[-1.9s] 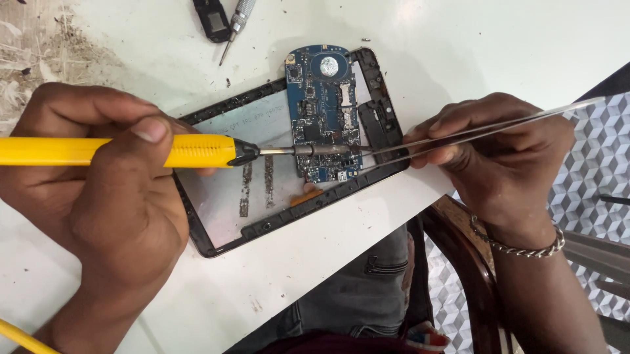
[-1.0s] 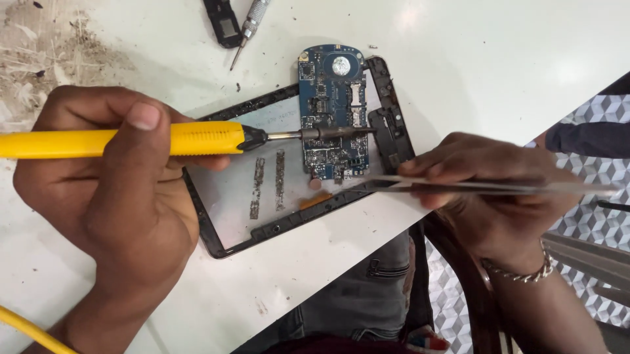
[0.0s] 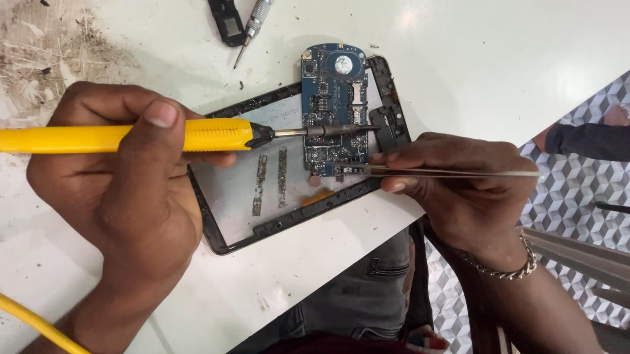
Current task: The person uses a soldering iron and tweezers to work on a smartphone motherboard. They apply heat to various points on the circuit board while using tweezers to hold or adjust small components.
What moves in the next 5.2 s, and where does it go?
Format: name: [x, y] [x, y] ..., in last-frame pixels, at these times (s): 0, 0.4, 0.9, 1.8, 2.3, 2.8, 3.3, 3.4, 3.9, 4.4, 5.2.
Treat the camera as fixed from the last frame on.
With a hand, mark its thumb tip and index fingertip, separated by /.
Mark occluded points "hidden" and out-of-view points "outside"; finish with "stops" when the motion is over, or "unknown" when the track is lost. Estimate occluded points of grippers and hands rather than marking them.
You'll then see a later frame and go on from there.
yellow soldering iron: [199, 136] [166, 122] [65, 139] [162, 74] [166, 71] [172, 67] [177, 64] [180, 63] [185, 69] [188, 68] [185, 59]
metal tweezers: [443, 173] [430, 171] [344, 147] [456, 128] [446, 130] stops
blue phone motherboard: [336, 110] [327, 94] [247, 80] [327, 68] [325, 68] [326, 68] [326, 69] [327, 70] stops
left hand: [160, 107]/[172, 126] [106, 104]/[120, 112] [51, 124]/[47, 130] [103, 45]/[133, 75] [106, 40]/[136, 74] [117, 37]/[139, 72] [135, 38]/[148, 66] [135, 36]/[149, 64] [140, 35]/[152, 67] [146, 40]/[154, 66] [140, 27]/[155, 60]
right hand: [396, 175]/[405, 159] [375, 175]/[379, 153] [304, 169]/[298, 141] [398, 141]/[399, 131] [400, 141]/[402, 135] [395, 139]/[403, 137] [402, 141]/[409, 137] [407, 141]/[411, 134] [401, 141]/[406, 134] [403, 142]/[407, 140] [394, 148]/[402, 130]

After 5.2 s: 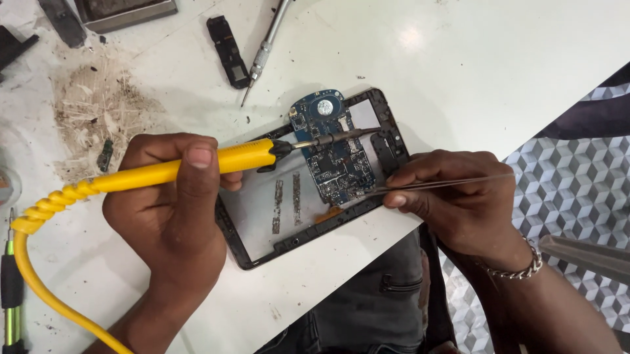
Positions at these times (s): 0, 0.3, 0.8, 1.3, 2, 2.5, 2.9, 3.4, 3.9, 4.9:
yellow soldering iron: [231, 159] [231, 161] [233, 161] [232, 161] [233, 159] [236, 158] [236, 159] [235, 162] [208, 183] [173, 193]
metal tweezers: [433, 185] [432, 189] [431, 200] [435, 199] [436, 191] [436, 189] [437, 188] [447, 182] [450, 175] [449, 174]
blue phone motherboard: [332, 148] [331, 149] [329, 150] [329, 149] [330, 149] [326, 151] [318, 157] [320, 156] stops
left hand: [205, 148]/[210, 160] [206, 150]/[208, 160] [207, 152]/[209, 159] [205, 149]/[207, 157] [207, 150]/[209, 158] [211, 150]/[213, 157] [211, 150]/[213, 157] [209, 154]/[212, 161] [145, 163]/[174, 183] [95, 160]/[131, 183]
right hand: [390, 199]/[395, 184] [388, 199]/[393, 188] [385, 203]/[392, 194] [387, 202]/[396, 193] [390, 199]/[400, 192] [390, 198]/[400, 194] [392, 194]/[402, 192] [401, 181]/[417, 184] [409, 176]/[423, 178] [404, 172]/[423, 177]

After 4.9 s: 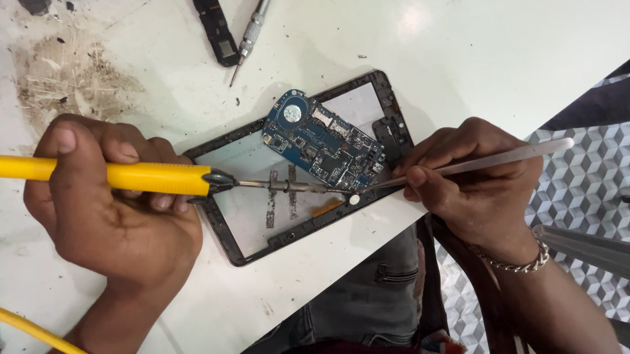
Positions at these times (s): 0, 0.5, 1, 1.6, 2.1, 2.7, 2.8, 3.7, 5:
yellow soldering iron: [159, 178] [163, 177] [165, 177] [165, 177] [166, 175] [137, 120] [143, 119] [138, 120] [130, 120]
metal tweezers: [463, 167] [467, 168] [467, 168] [465, 169] [468, 173] [505, 147] [492, 146] [385, 55] hidden
blue phone motherboard: [324, 142] [324, 142] [324, 142] [324, 142] [324, 142] [324, 142] [324, 142] [324, 142] [298, 213]
left hand: [69, 139]/[112, 166] [70, 142]/[115, 173] [77, 141]/[113, 160] [96, 142]/[101, 141] [94, 141]/[99, 136] [74, 151]/[96, 147] [77, 154]/[99, 149] [61, 151]/[105, 147] [51, 152]/[113, 148]
right hand: [414, 163]/[433, 169] [416, 163]/[434, 169] [415, 164]/[434, 171] [416, 166]/[434, 172] [418, 166]/[437, 174] [477, 130]/[477, 139] [450, 125]/[448, 129] [318, 72]/[346, 71] [251, 178]/[267, 168]

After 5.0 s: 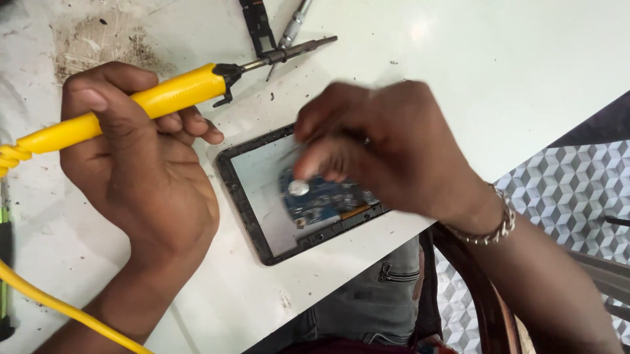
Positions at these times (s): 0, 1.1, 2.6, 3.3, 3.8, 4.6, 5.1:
yellow soldering iron: [179, 92] [83, 227] [188, 305] [212, 265] [530, 37] [483, 75] [487, 79]
metal tweezers: hidden [456, 108] hidden outside [59, 92] [209, 102] [234, 175]
blue phone motherboard: [330, 195] [322, 160] [322, 160] [322, 160] [322, 160] [322, 160] [320, 154]
left hand: [106, 114]/[157, 120] [63, 207]/[46, 215] [172, 185]/[152, 150] [291, 134]/[279, 61] [27, 65]/[65, 36] [213, 123]/[208, 105] [254, 184]/[264, 132]
right hand: [300, 153]/[309, 147] [446, 116]/[439, 104] [234, 203]/[204, 135] [216, 179]/[180, 97] [488, 76]/[472, 57] [515, 56]/[473, 87] [528, 65]/[483, 90]

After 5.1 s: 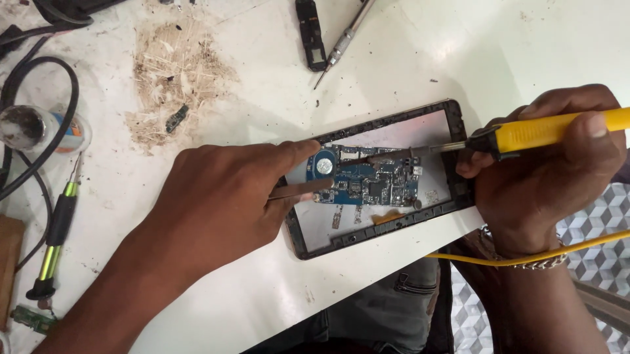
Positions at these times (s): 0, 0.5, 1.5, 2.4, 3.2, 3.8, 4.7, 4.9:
yellow soldering iron: [541, 132] [529, 150] [510, 161] [502, 147] [506, 167] [502, 224] [483, 235] [452, 237]
metal tweezers: [285, 192] [272, 201] [152, 206] [225, 207] [225, 204] [225, 207] [224, 213] [221, 215]
left hand: [294, 197]/[311, 148] [321, 203]/[310, 176] [170, 190]/[200, 170] [280, 206]/[266, 198] [279, 199]/[267, 196] [285, 197]/[273, 195] [288, 202]/[270, 203] [286, 206]/[268, 207]
right hand: [589, 129]/[533, 139] [575, 131]/[520, 148] [549, 144]/[506, 159] [531, 120]/[501, 136] [536, 154]/[510, 151] [478, 244]/[500, 195] [437, 254]/[452, 241] [431, 219]/[453, 200]

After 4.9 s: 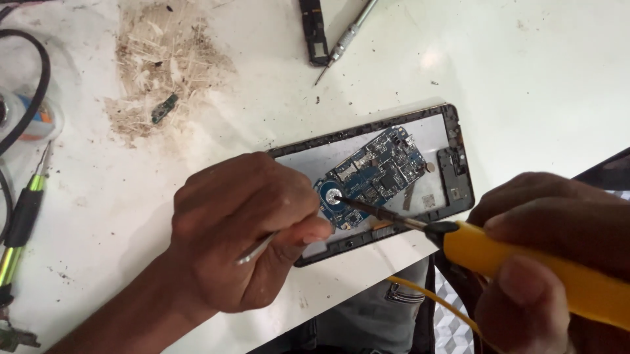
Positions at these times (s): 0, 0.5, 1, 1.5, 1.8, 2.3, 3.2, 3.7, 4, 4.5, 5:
yellow soldering iron: [507, 261] [530, 223] [541, 225] [553, 241] [551, 250] [559, 235] [526, 276] [524, 298] [546, 298] [544, 288] [542, 287]
metal tweezers: [277, 233] [273, 220] [272, 214] [272, 213] [269, 217] [266, 212] [269, 211] [269, 210] [272, 206] stops
left hand: [334, 219]/[307, 217] [321, 214]/[296, 217] [320, 210]/[297, 214] [317, 207]/[299, 209] [314, 209]/[296, 211] [311, 206]/[295, 208] [317, 204]/[295, 208] [314, 205]/[295, 207] [316, 199]/[296, 205] stops
right hand: [488, 241]/[503, 221] [566, 231]/[526, 202] [551, 225]/[538, 208] [522, 224]/[553, 219] [494, 241]/[558, 218] [520, 217]/[529, 219] [476, 296]/[511, 239] [473, 302]/[517, 251] [473, 298]/[507, 272] [460, 281]/[512, 266] [466, 288]/[515, 245]

